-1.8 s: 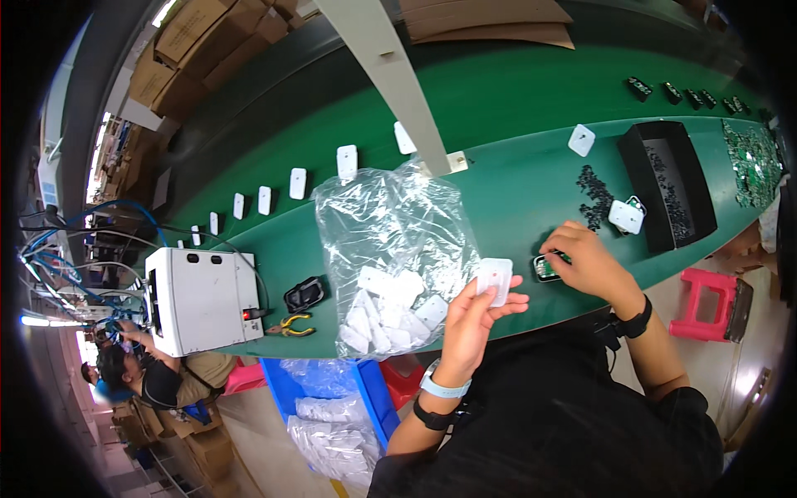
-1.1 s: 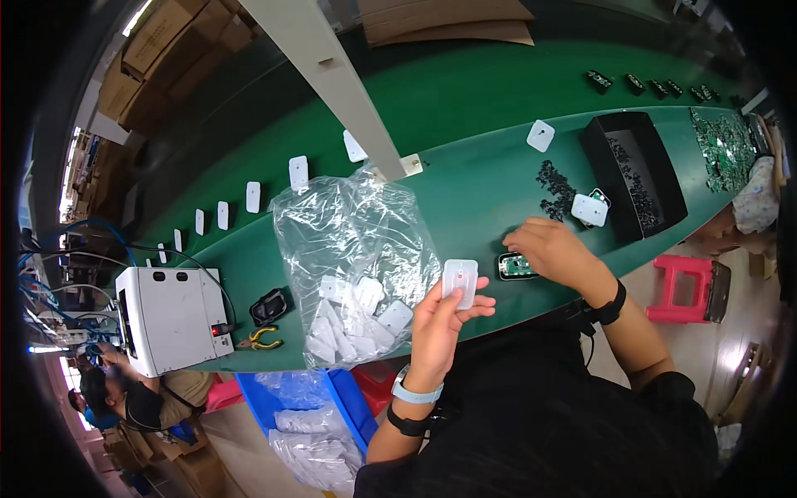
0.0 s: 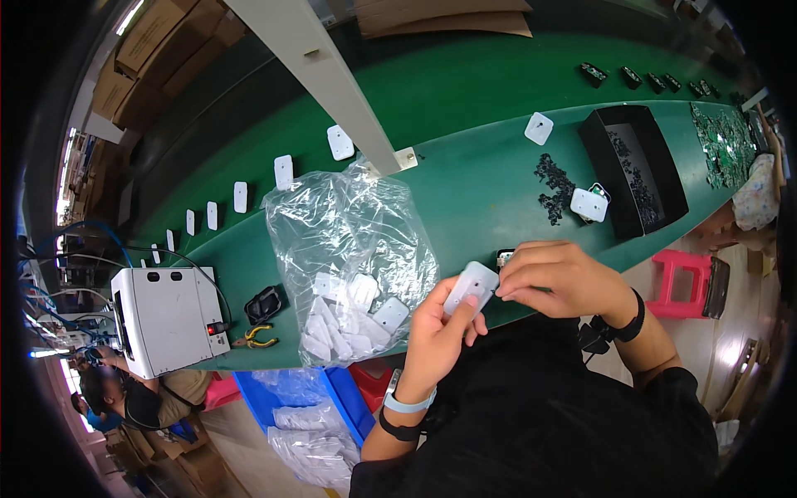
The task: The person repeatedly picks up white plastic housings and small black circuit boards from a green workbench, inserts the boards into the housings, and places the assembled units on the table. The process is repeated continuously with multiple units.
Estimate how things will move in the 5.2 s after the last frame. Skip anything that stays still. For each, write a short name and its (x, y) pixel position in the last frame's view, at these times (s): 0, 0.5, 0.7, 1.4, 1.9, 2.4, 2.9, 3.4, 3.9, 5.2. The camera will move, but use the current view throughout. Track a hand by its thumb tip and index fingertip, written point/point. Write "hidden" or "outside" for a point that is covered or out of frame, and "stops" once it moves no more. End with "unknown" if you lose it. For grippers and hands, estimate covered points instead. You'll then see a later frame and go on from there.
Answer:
white plastic cover: (472, 289) (486, 302) (487, 303) (475, 302) (482, 313) (456, 286) (470, 279) (493, 287) (488, 285) (507, 330)
black housing with circuit board: (506, 259) (506, 259) (506, 259) (506, 259) (506, 259) (520, 258) (525, 299) (523, 283) (508, 286) (496, 308)
left hand: (473, 299)/(477, 280) (479, 303)/(487, 286) (480, 303)/(490, 287) (473, 304)/(470, 294) (476, 310)/(479, 305) (448, 290)/(459, 281) (440, 281)/(469, 270) (476, 308)/(481, 269) (490, 319)/(488, 286) (485, 321)/(471, 302)
right hand: (511, 299)/(507, 291) (515, 303)/(512, 299) (518, 306)/(515, 303) (498, 309)/(492, 282) (503, 328)/(498, 282) (523, 283)/(521, 244) (526, 310)/(518, 272) (519, 299)/(518, 265) (512, 300)/(509, 270) (502, 332)/(523, 297)

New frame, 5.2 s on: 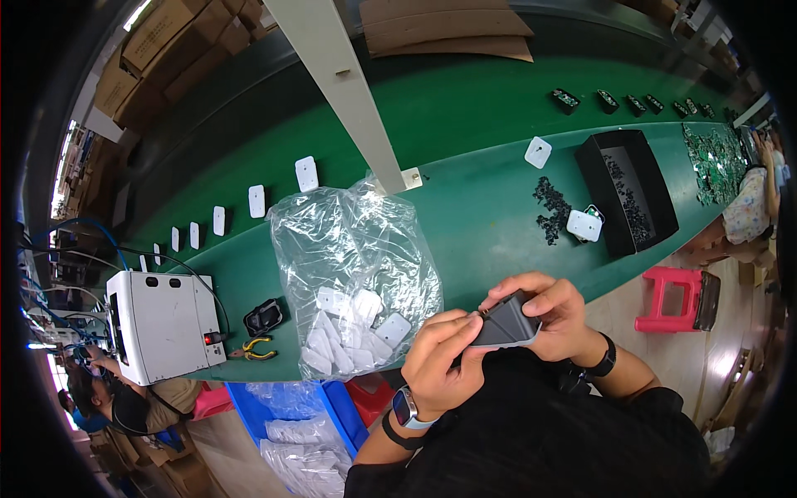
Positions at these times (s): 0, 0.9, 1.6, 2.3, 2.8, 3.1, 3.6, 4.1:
white plastic cover: (511, 342) (499, 316) (501, 320) (504, 319) (488, 310) (448, 272) (431, 126) (434, 126)
black housing with circuit board: (504, 321) (493, 294) (494, 296) (495, 297) (479, 291) (468, 199) (451, 113) hidden
left hand: (489, 334)/(477, 317) (486, 321)/(477, 282) (481, 320)/(478, 285) (485, 324)/(480, 291) (479, 314)/(474, 281) (448, 299)/(439, 275) (375, 312)/(361, 294) (373, 308)/(353, 290)
right hand: (505, 345)/(526, 312) (500, 321)/(484, 284) (501, 323)/(490, 287) (496, 320)/(495, 296) (489, 310)/(484, 288) (467, 261)/(462, 238) (438, 120)/(440, 108) (558, 201)/(558, 202)

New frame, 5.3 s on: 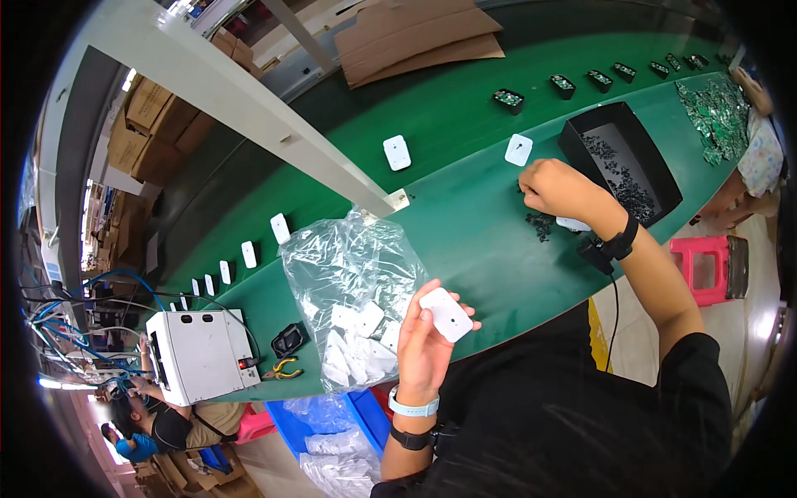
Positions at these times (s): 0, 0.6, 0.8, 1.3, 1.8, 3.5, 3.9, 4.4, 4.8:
white plastic cover: (446, 314) (482, 307) (484, 309) (489, 300) (490, 295) (454, 305) (469, 306) (472, 307) (463, 310)
black housing with circuit board: (508, 101) (508, 101) (508, 101) (508, 101) (508, 101) (487, 298) (481, 311) (486, 306) (480, 293)
left hand: (422, 309)/(436, 280) (454, 300)/(474, 266) (452, 310)/(469, 273) (464, 301)/(466, 306) (483, 315)/(475, 299) (436, 306)/(465, 289) (464, 319)/(469, 287) (482, 332)/(479, 302) (486, 328)/(461, 297)
right hand: (534, 196)/(536, 191) (524, 287)/(528, 277) (518, 303)/(523, 298) (510, 308)/(524, 294) (506, 297)/(532, 289) (510, 285)/(504, 261) (491, 310)/(491, 287) (491, 314)/(491, 291) (498, 309)/(499, 291)

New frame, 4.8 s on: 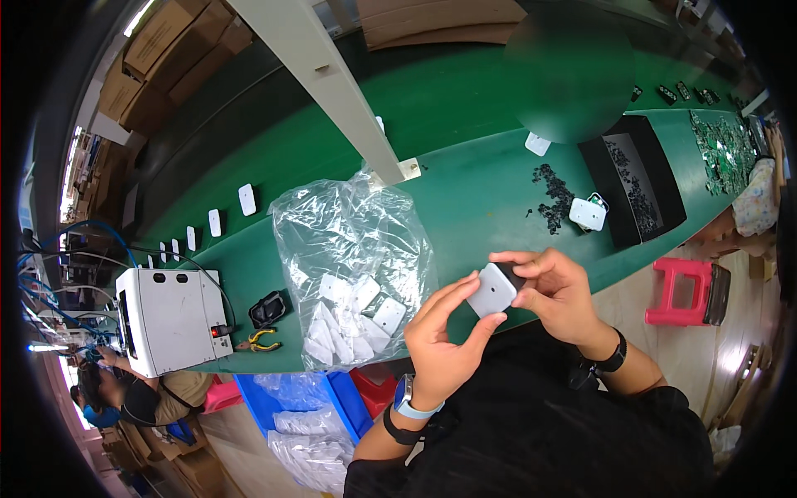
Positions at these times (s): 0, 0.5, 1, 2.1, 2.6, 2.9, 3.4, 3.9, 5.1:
white plastic cover: (491, 291) (499, 306) (491, 331) (437, 297) (446, 120) (433, 119) stops
black housing with circuit board: (511, 275) (501, 278) (486, 308) (438, 280) (469, 109) hidden hidden hidden hidden
white plastic cover: hidden hidden hidden hidden hidden hidden hidden (413, 300) (464, 297)
left hand: (498, 314)/(478, 279) (496, 318)/(475, 282) (472, 321)/(465, 301) (452, 295)/(451, 276) (387, 316)/(376, 293) (381, 308)/(365, 282) (359, 288)/(352, 276) (394, 295)/(382, 268) (453, 297)/(445, 284)
right hand: (515, 295)/(519, 276) (497, 316)/(515, 278) (493, 324)/(505, 307) (468, 312)/(448, 277) (459, 120)/(461, 97) (492, 129)/(494, 125) (535, 214)/(536, 213) (531, 208)/(540, 207) (484, 306)/(481, 284)

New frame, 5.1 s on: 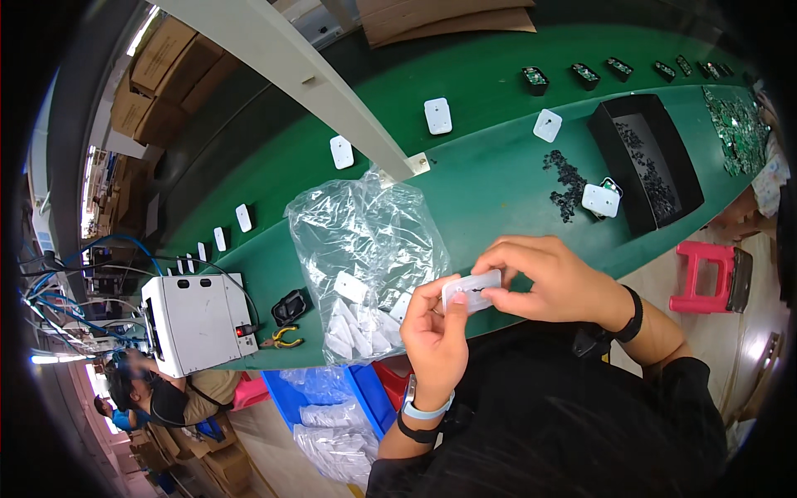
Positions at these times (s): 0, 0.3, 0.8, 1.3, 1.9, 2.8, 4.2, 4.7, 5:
white plastic cover: (472, 291) (473, 300) (427, 313) (437, 287) (439, 292) (455, 127) (444, 119) stops
black housing with circuit board: (534, 80) (534, 80) (531, 78) (507, 285) (485, 286) hidden hidden hidden hidden
white plastic cover: hidden hidden hidden (401, 311) (401, 311) hidden (436, 289) (467, 291) (463, 285)
left hand: (462, 291)/(454, 278) (469, 296)/(458, 284) (435, 297)/(437, 289) (445, 279)/(474, 255) (477, 303)/(480, 271) (430, 279)/(424, 265) (418, 299)/(413, 256) (445, 308)/(445, 253) (445, 300)/(440, 251)
right hand: (491, 299)/(487, 277) (492, 307)/(482, 282) (534, 87)/(531, 72) (536, 285)/(532, 247) (497, 291)/(497, 255) (473, 122)/(470, 105) (541, 177)/(540, 175) (499, 293)/(493, 282) (497, 289)/(496, 278)

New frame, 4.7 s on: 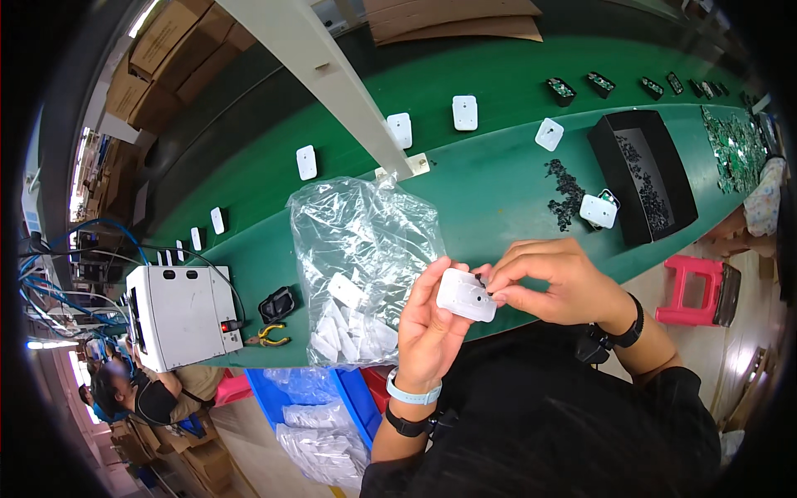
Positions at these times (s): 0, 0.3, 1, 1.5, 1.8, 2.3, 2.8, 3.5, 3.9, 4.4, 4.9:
white plastic cover: (467, 295) (463, 289) (469, 294) (469, 298) (474, 301) (473, 299) (468, 296) (443, 288) (462, 269) (465, 272) (471, 274)
black housing with circuit board: (560, 91) (560, 91) (560, 91) (560, 91) (560, 91) (560, 91) (560, 91) (514, 94) (499, 265) (466, 269) (467, 274)
left hand: (444, 311)/(445, 256) (443, 303)/(440, 253) (453, 314)/(440, 255) (454, 324)/(442, 262) (477, 335)/(455, 287) (472, 337)/(446, 299) (470, 297)/(464, 278) (436, 293)/(442, 279) (431, 271)/(459, 257) (454, 289)/(463, 259) (474, 302)/(473, 267)
right hand: (499, 298)/(494, 286) (497, 294)/(496, 283) (491, 290)/(494, 282) (490, 301)/(501, 287) (490, 296)/(502, 289) (486, 284)/(493, 270) (483, 295)/(485, 282) (519, 103)/(517, 84) (529, 287)/(525, 237) (494, 277)/(496, 250) (493, 286)/(493, 252)

